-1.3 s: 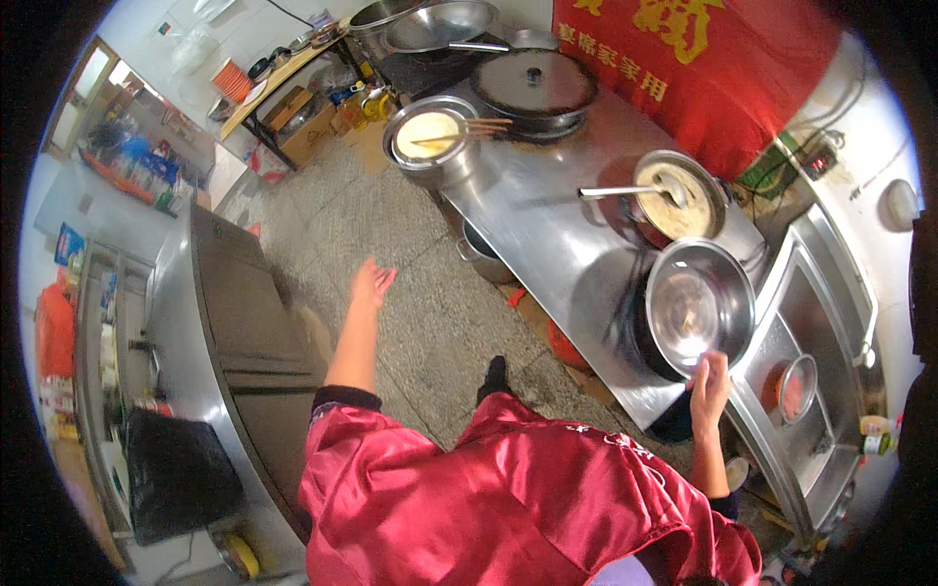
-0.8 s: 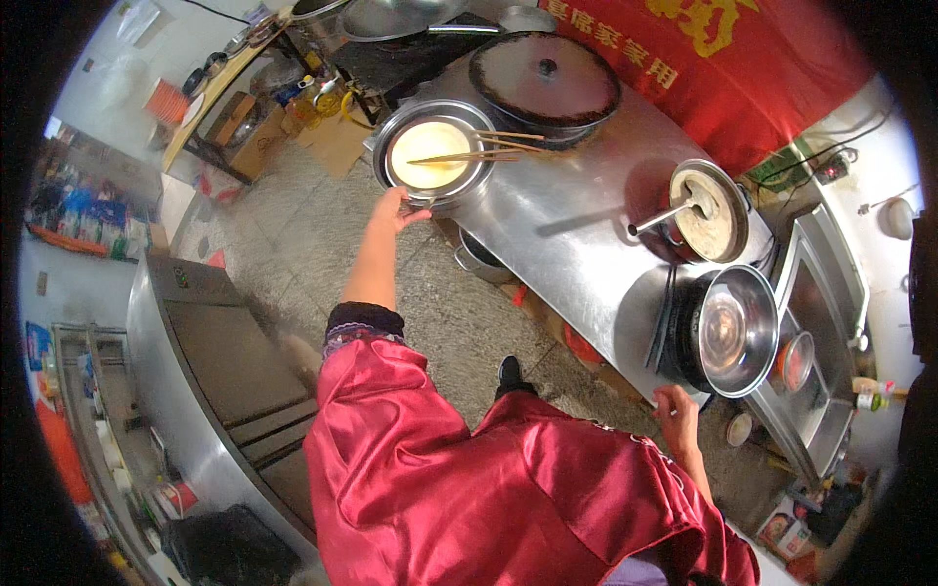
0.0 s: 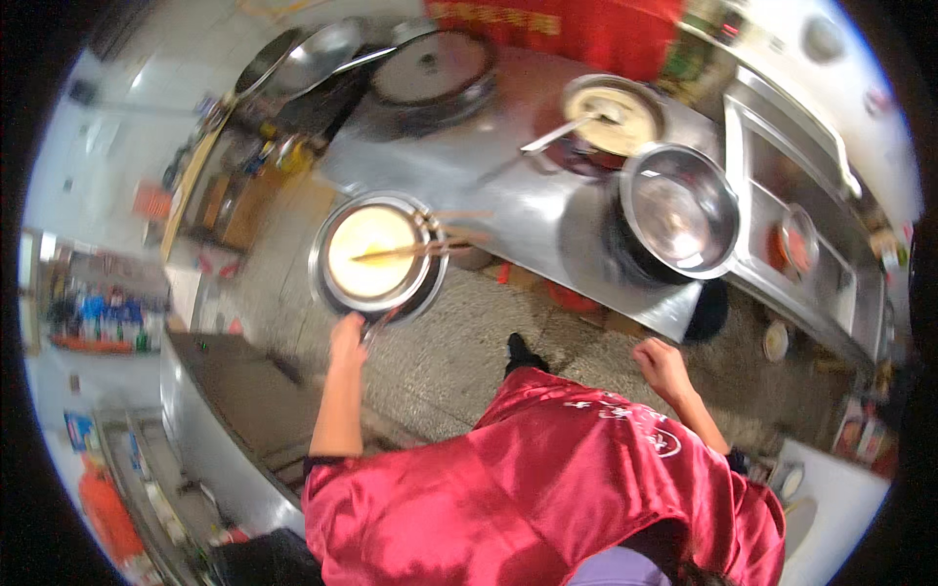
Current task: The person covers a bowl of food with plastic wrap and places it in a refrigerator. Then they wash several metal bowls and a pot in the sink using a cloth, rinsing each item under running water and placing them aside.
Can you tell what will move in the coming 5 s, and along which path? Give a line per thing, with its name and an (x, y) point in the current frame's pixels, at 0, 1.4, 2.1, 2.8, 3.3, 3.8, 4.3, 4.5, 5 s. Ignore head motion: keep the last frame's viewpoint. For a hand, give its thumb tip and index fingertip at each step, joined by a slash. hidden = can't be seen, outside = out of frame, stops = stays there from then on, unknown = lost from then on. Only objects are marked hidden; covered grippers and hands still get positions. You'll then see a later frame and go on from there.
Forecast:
large dark metal pot: (378, 261) (835, 277) (829, 258) (840, 271) (842, 273) (847, 267) (842, 270) (847, 277) (834, 278)
nested steel bowls with yellow residue: (374, 252) (842, 270) (823, 251) (836, 264) (845, 267) (843, 260) (835, 262) (842, 269) (830, 270)
bunch of wooden chopsticks: (425, 246) (841, 294) (842, 255) (823, 251) (858, 262) (801, 255) (801, 264) (814, 266) (819, 261)
small steel bowl with pink cloth: (796, 240) (796, 240) (796, 240) (796, 240) (796, 240) (802, 239) (804, 245) (819, 251) (825, 253)
short steel ladle: (377, 324) (807, 304) (790, 306) (806, 316) (815, 312) (818, 307) (811, 317) (817, 321) (806, 320)
left hand: (357, 315)/(360, 319) (810, 284)/(807, 263) (789, 294)/(785, 293) (805, 302)/(801, 306) (816, 299)/(810, 296) (818, 295)/(813, 295) (810, 305)/(806, 309) (818, 309)/(812, 307) (806, 308)/(799, 300)
right hand: (639, 358)/(640, 356) (841, 324)/(837, 331) (844, 273)/(841, 277) (820, 268)/(820, 262) (845, 250)/(840, 250) (819, 265)/(815, 271) (815, 264)/(812, 263) (826, 272)/(822, 270) (852, 269)/(846, 266)

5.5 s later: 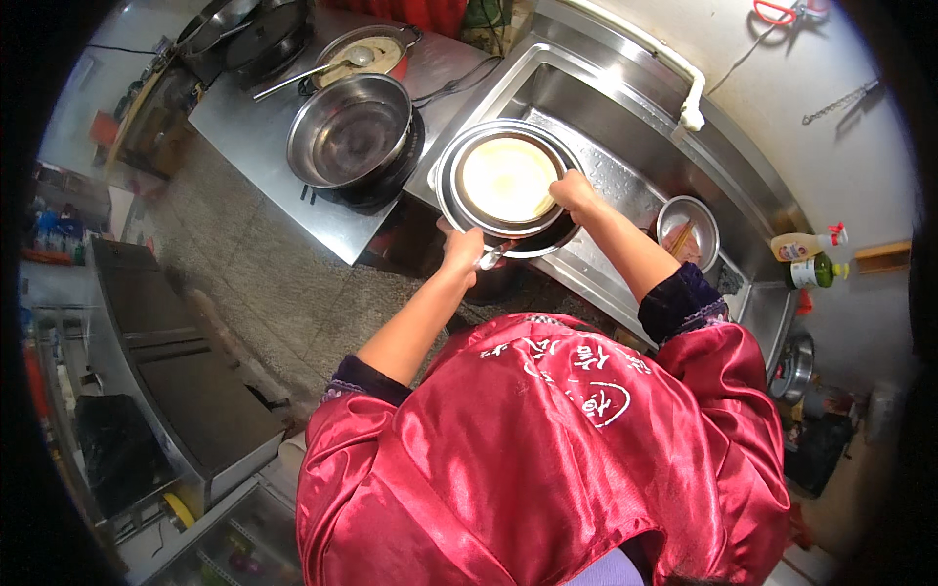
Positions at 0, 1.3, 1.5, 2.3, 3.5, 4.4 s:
large dark metal pot: (509, 190) (496, 187) (497, 185) (522, 162) (571, 153) (527, 191)
nested steel bowls with yellow residue: (507, 179) (655, 175) (640, 186) (651, 189) stops
short steel ladle: (495, 253) (532, 202) (563, 185) (583, 175) (674, 205) (674, 205)
left hand: (479, 230)/(481, 217) (473, 223)/(473, 213) (488, 221)/(488, 219) (533, 207)/(532, 204) (572, 179)/(537, 172) (479, 205)/(463, 227)
right hand: (551, 190)/(553, 192) (669, 204)/(670, 190) (657, 208)/(657, 199) (602, 174)/(604, 158) (698, 158)/(696, 152) (599, 190)/(599, 193)

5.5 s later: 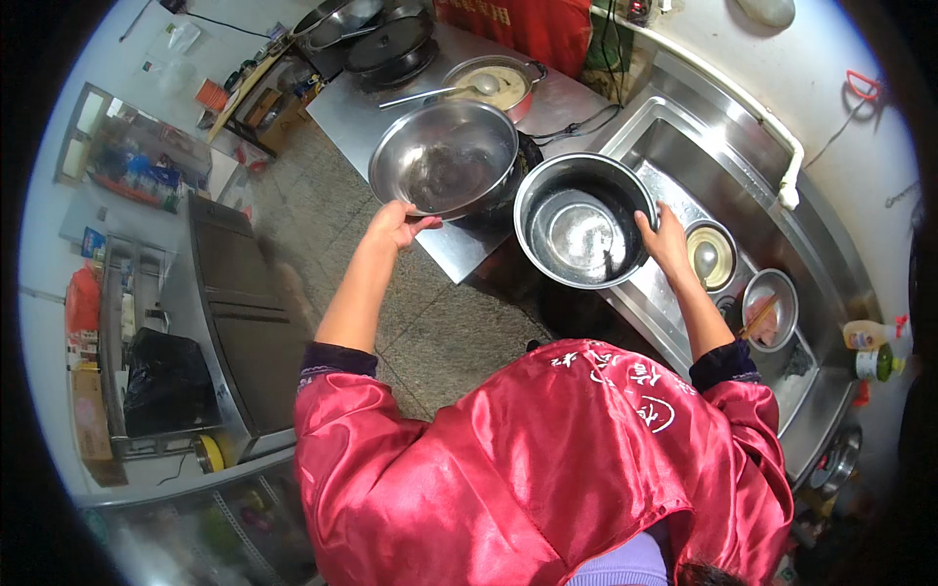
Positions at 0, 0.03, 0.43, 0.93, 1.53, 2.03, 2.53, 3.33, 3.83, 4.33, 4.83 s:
wide steel basin: (444, 158) (443, 155) (499, 123) (568, 128) (579, 120) (605, 101) (691, 197) (716, 191) (716, 186) (715, 193) (717, 203)
large dark metal pot: (585, 220) (586, 221) (606, 217) (606, 217) (610, 213) (599, 207) (572, 191) stops
white plastic faucet tap: (788, 195) (788, 195) (788, 195) (788, 195) (788, 195) (788, 195) (788, 195) (768, 166) (761, 167) stops
left hand: (414, 202)/(423, 207) (413, 201)/(422, 206) (459, 172)/(469, 165) (522, 160)/(515, 144) (525, 146)/(516, 136) (551, 124)/(543, 112) (648, 215)/(647, 217) (691, 206)/(697, 215) (687, 199)/(694, 209) (685, 204)/(689, 212) (686, 215)/(690, 220)
right hand: (640, 216)/(658, 207) (642, 211)/(664, 197) (607, 197)/(605, 195) (621, 208)/(624, 207) (663, 203)/(665, 198) (660, 199)/(666, 190) (795, 186)/(793, 188) (748, 172)/(760, 166) (752, 183)/(748, 160) (758, 183)/(761, 162) (759, 184)/(759, 163)

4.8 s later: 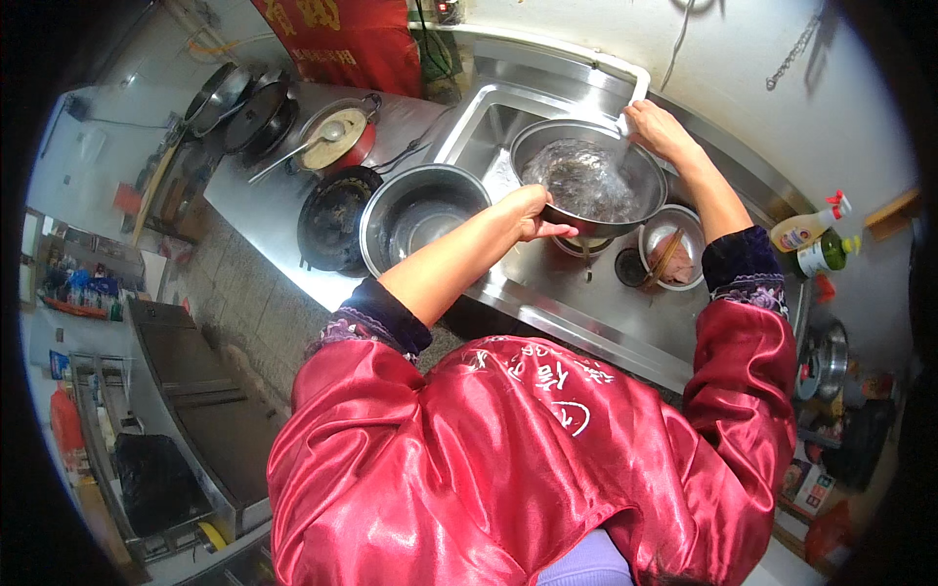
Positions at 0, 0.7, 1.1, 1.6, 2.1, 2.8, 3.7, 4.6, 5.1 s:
wide steel basin: (588, 174) (589, 167) (588, 165) (591, 164) (592, 169) (561, 155) (479, 105) (312, 217) (307, 211)
large dark metal pot: (425, 221) (425, 221) (425, 221) (425, 221) (425, 221) (425, 221) (425, 221) (434, 244) (427, 231)
left hand: (551, 202)/(561, 205) (549, 195)/(561, 201) (549, 192)/(559, 201) (551, 191)/(558, 199) (552, 197)/(561, 205) (526, 187)/(540, 196) (448, 148)/(463, 153) (301, 260)/(316, 260) (355, 245)/(353, 251)
right hand: (634, 135)/(627, 112) (641, 123)/(635, 114) (642, 128)/(636, 105) (640, 126)/(637, 103) (644, 130)/(641, 107) (623, 124)/(642, 119) (580, 185)/(577, 188) (493, 253)/(496, 251) (479, 253)/(479, 251)

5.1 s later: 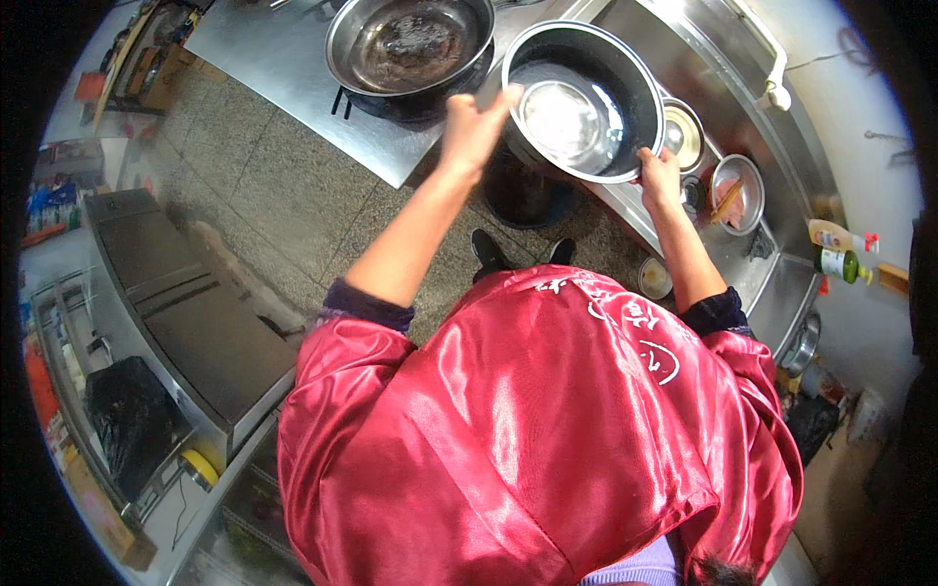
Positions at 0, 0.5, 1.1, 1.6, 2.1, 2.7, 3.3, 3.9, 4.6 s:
large dark metal pot: (583, 103) (593, 103) (592, 100) (636, 109) (669, 125) (662, 108) stops
left hand: (513, 96)/(470, 98) (532, 97)/(531, 49) (533, 88)/(530, 55) (590, 91)/(579, 50) (650, 101)/(667, 60) (634, 74)/(647, 49) (630, 80)/(632, 46) (662, 102)/(666, 64) (660, 102)/(660, 64)
right hand: (638, 148)/(634, 145) (669, 122)/(698, 110) (530, 107)/(521, 120) (617, 149)/(617, 146) (682, 127)/(682, 118) (648, 147)/(635, 165) (680, 189)/(672, 187) (609, 169)/(604, 162) (642, 111)/(643, 93)

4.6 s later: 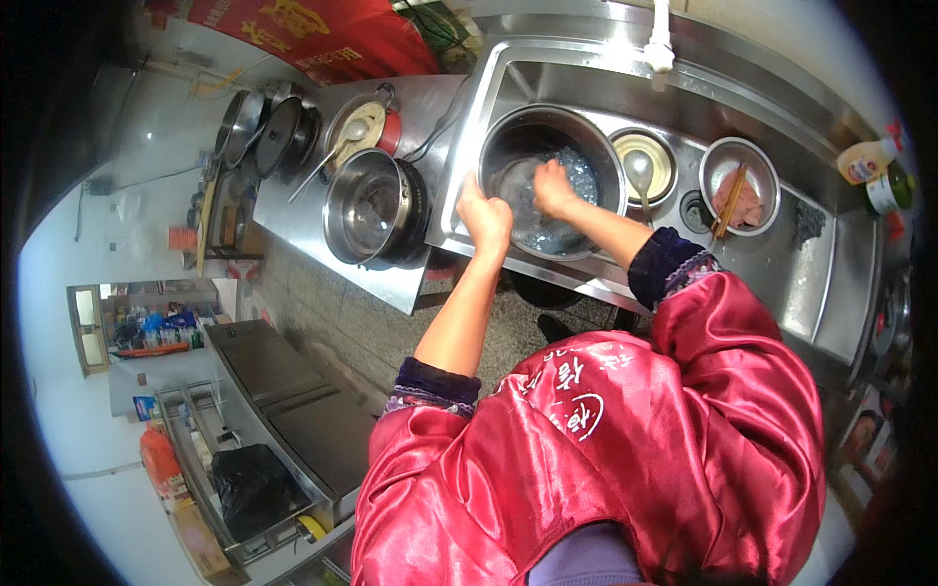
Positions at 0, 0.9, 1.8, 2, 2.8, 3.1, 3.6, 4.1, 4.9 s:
large dark metal pot: (551, 182) (552, 180) (547, 180) (535, 186) (540, 172) (536, 171) (539, 173) (535, 181) (528, 183)
left hand: (485, 199)/(474, 167) (485, 195)/(473, 166) (493, 181)/(472, 149) (469, 203)/(462, 160) (474, 186)/(469, 155) (470, 177)/(465, 150) (473, 188)/(469, 152) (468, 199)/(459, 165) (468, 194)/(462, 161)
right hand: (532, 193)/(531, 174) (554, 166)/(556, 156) (524, 252)/(535, 250) (487, 256)/(499, 253) (489, 228)/(496, 233) (514, 242)/(521, 243) (508, 245)/(516, 248) (563, 196)/(564, 184) (484, 239)/(499, 244)

